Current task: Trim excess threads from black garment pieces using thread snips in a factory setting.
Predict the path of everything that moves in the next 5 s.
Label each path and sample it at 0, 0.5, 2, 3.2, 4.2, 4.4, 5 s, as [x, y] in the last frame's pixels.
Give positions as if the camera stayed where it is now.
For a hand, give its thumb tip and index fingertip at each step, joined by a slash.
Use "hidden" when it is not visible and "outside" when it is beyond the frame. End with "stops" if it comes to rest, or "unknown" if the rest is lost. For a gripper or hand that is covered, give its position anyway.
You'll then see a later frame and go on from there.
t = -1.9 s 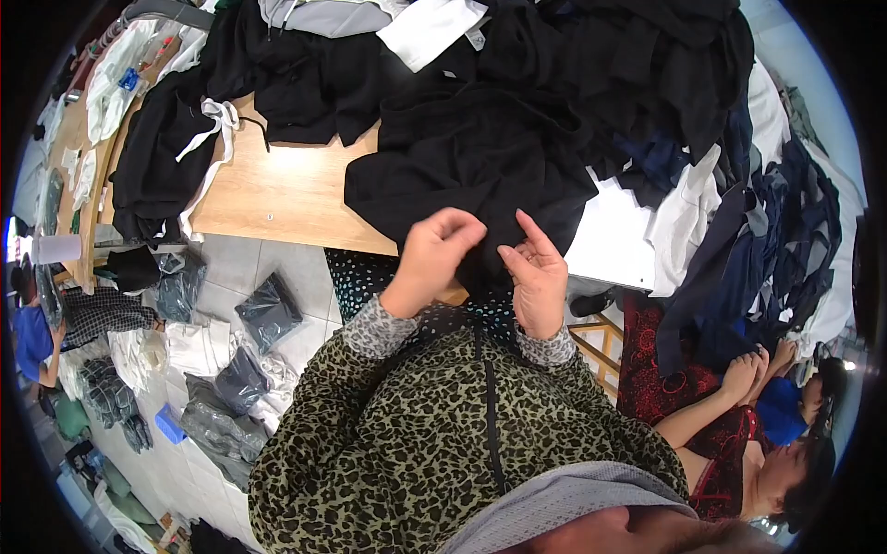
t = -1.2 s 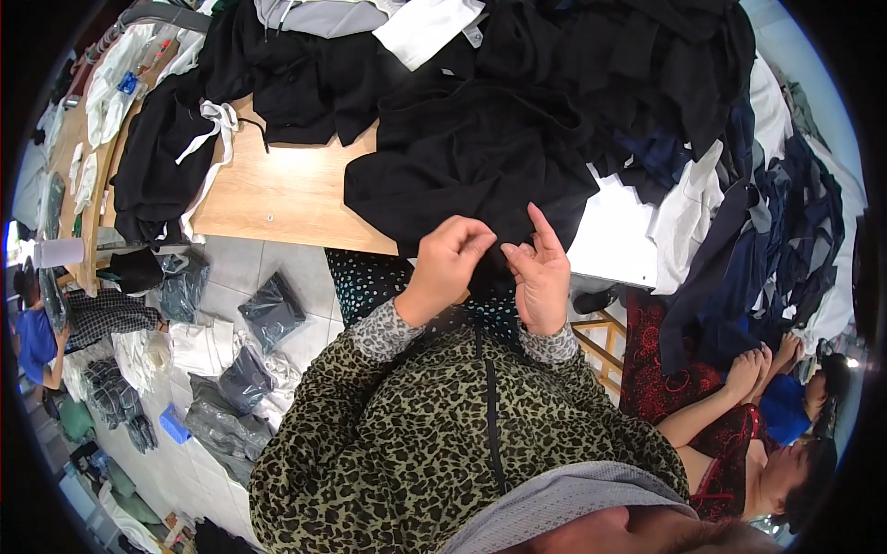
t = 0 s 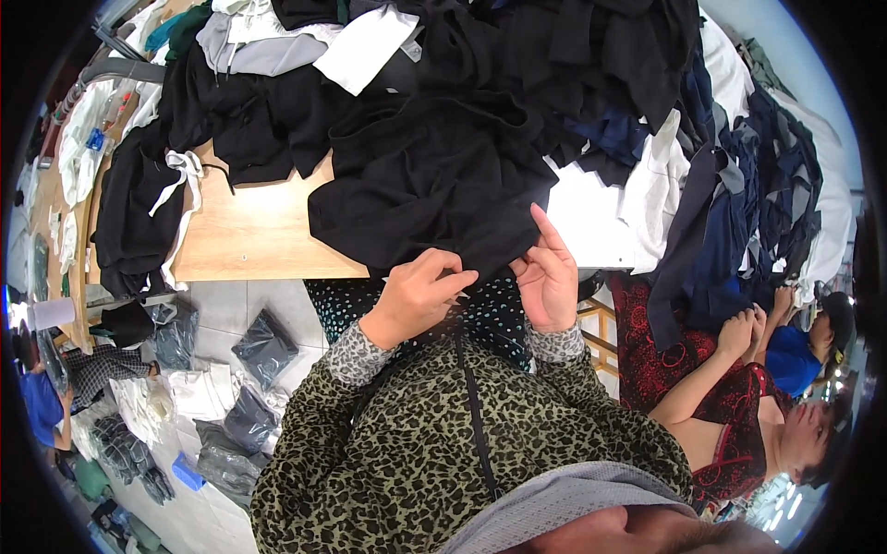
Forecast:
black garment: [435, 188] [435, 188] [425, 184] [414, 179] stops
thread snips with red grip: [453, 296] [449, 297] hidden [423, 234] [427, 235] stops
left hand: [451, 288]/[471, 274] [441, 285]/[463, 270] [450, 256]/[448, 250] [451, 218]/[454, 223] [462, 231]/[462, 233] [460, 228]/[461, 233] [461, 226]/[461, 224]
right hand: [534, 242]/[534, 205] [524, 248]/[538, 206] [459, 274]/[459, 225] [486, 229]/[499, 190] [485, 238]/[510, 189] [487, 237]/[510, 190] [482, 239]/[501, 193]

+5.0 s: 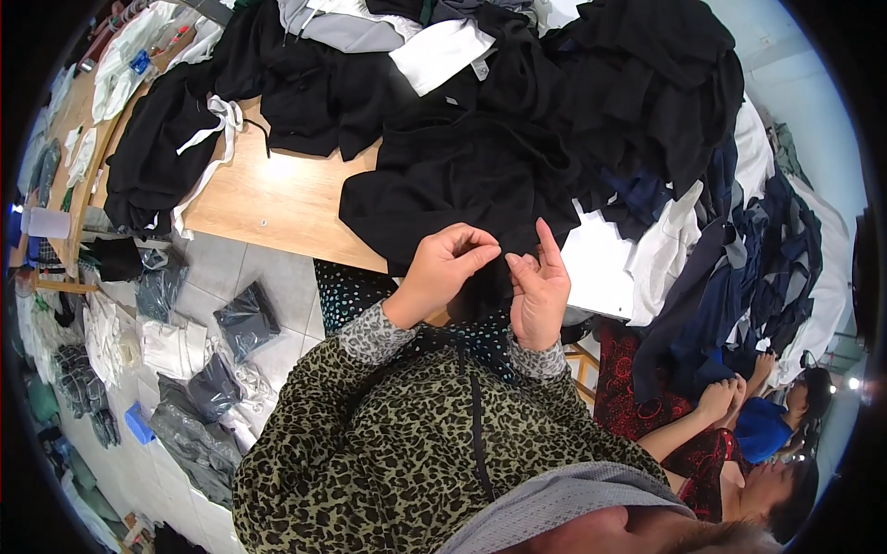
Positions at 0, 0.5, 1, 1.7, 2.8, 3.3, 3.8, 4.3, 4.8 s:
thread snips with red grip: [458, 251] [455, 256] [453, 250] [451, 243] [456, 252] [455, 254] [455, 257] [455, 263] [437, 254]
left hand: [493, 243]/[493, 242] [482, 238]/[483, 245] [486, 244]/[487, 250] [478, 243]/[480, 247] [485, 242]/[482, 252] [481, 242]/[482, 245] [485, 248]/[485, 254] [477, 242]/[481, 253] [470, 258]/[467, 266]

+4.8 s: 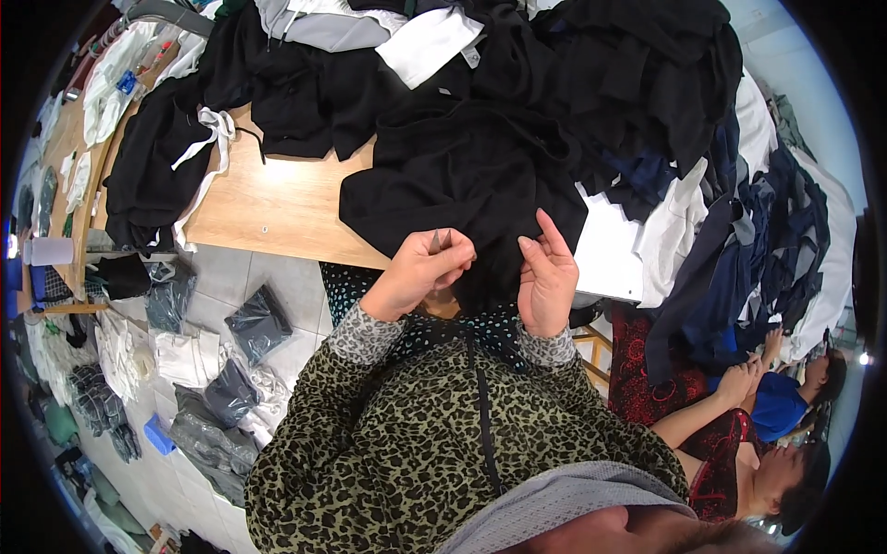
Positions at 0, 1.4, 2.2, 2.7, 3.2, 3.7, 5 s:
thread snips with red grip: [438, 249] [457, 249] hidden hidden hidden hidden [467, 254]
left hand: [472, 251]/[469, 259] [485, 239]/[484, 245] [491, 243]/[488, 245] [493, 247]/[489, 247] [491, 245]/[487, 243] [445, 226]/[442, 228] [495, 247]/[497, 252]
right hand: [523, 241]/[538, 210] [499, 260]/[515, 224] [506, 255]/[527, 221] [508, 253]/[527, 219] [503, 259]/[526, 216] [515, 259]/[539, 216] [515, 248]/[520, 223]

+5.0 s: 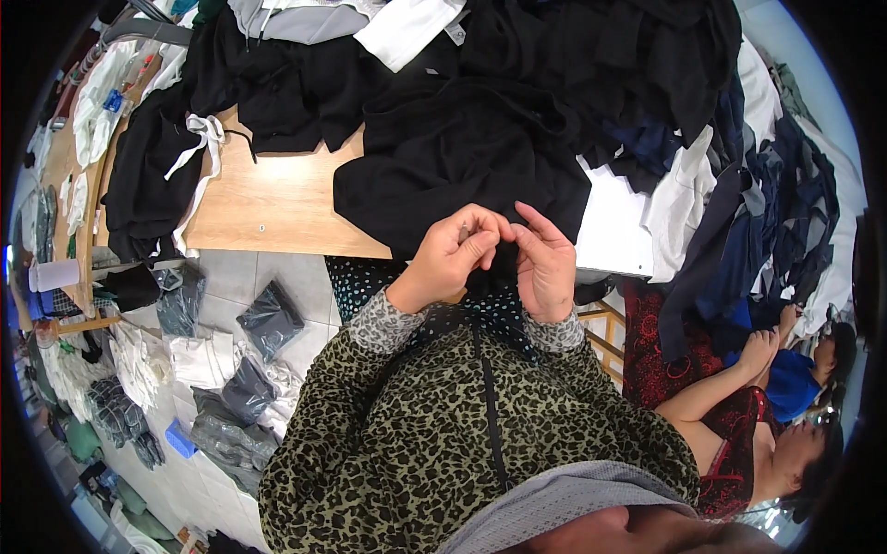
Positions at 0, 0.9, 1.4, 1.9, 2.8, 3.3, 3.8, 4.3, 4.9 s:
thread snips with red grip: [464, 238] [489, 237] [491, 236] [490, 237] [486, 224] [484, 217] [476, 210] [480, 220] [485, 232]
left hand: [493, 229]/[496, 234] [503, 256]/[493, 209] [505, 255]/[492, 204] [505, 253]/[494, 205] [494, 219]/[489, 218] [510, 226]/[503, 222] [498, 222]/[505, 215] [497, 222]/[495, 224] [502, 231]/[498, 231]
right hand: [516, 228]/[520, 202] [529, 224]/[541, 191] [523, 225]/[538, 191] [522, 226]/[537, 192] [519, 231]/[528, 199] stops

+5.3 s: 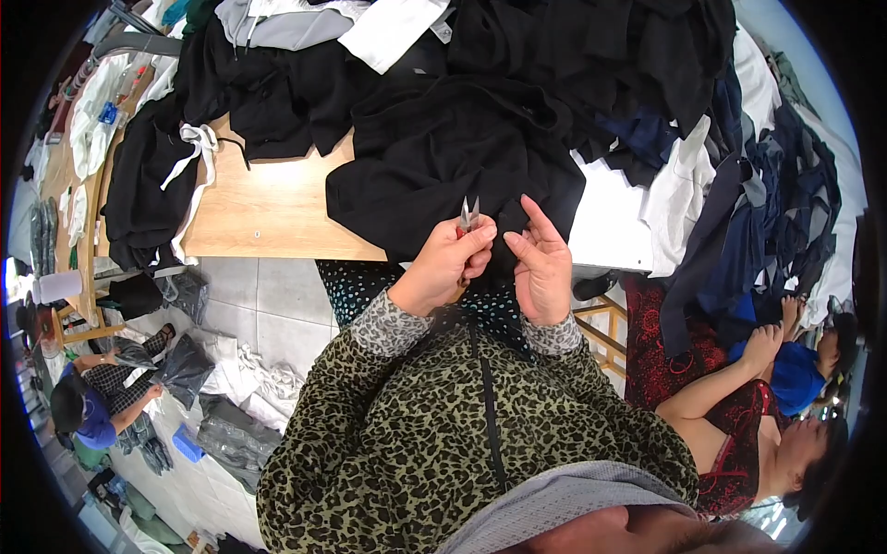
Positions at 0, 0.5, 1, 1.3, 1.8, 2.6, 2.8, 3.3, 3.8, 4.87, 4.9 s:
thread snips with red grip: [467, 229] [450, 235] [459, 224] [440, 232] [482, 235] [454, 227] [458, 221] [452, 210] [453, 226] [466, 219] [464, 216]
left hand: [494, 226]/[492, 239] [488, 240]/[487, 244] [487, 223]/[484, 235] [466, 229]/[462, 248] [499, 234]/[487, 232] [492, 228]/[491, 207] [489, 232]/[488, 225] [483, 209]/[484, 204] [482, 224]/[482, 227] [493, 226]/[491, 213] [494, 231]/[492, 219]
right hand: [509, 236]/[522, 196] [518, 230]/[532, 195] [505, 236]/[520, 198] [517, 231]/[532, 195] [506, 241]/[526, 199] [507, 246]/[523, 199] [505, 259]/[514, 199] [507, 269]/[503, 219] [500, 247]/[503, 207] [502, 260]/[507, 203] [502, 264]/[505, 205]

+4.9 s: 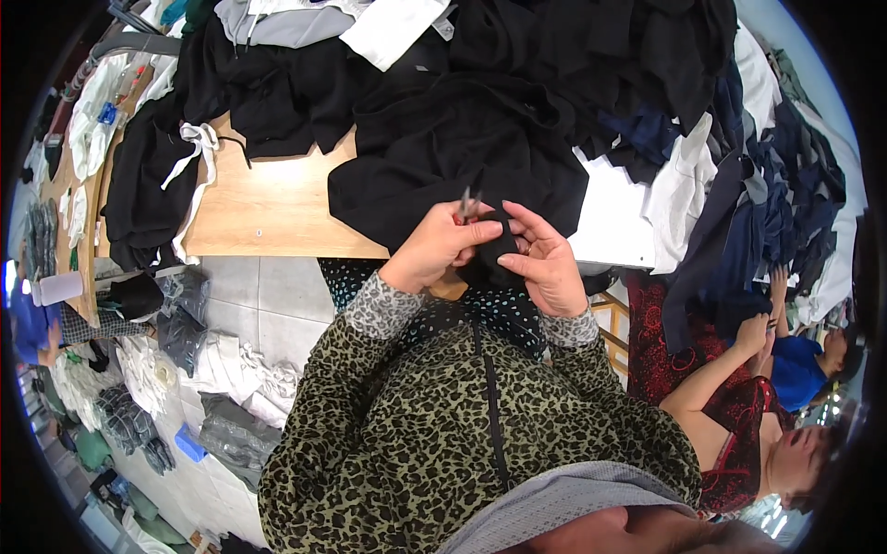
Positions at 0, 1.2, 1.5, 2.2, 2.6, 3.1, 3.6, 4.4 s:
thread snips with red grip: [467, 213] [454, 202] [465, 250] [473, 265] [472, 267] [474, 268] [471, 270] [448, 217]
left hand: [498, 227]/[495, 216] [489, 203]/[479, 199] [490, 255]/[493, 247] [477, 256]/[488, 250] [472, 257]/[485, 251] [472, 261]/[485, 252] [471, 261]/[481, 254] [473, 200]/[471, 199]
right hand: [506, 260]/[508, 202] [507, 261]/[504, 213] [554, 232]/[546, 210] [559, 227]/[568, 189] [551, 231]/[576, 190] [543, 233]/[582, 191] [545, 230]/[584, 189] [538, 227]/[530, 232]

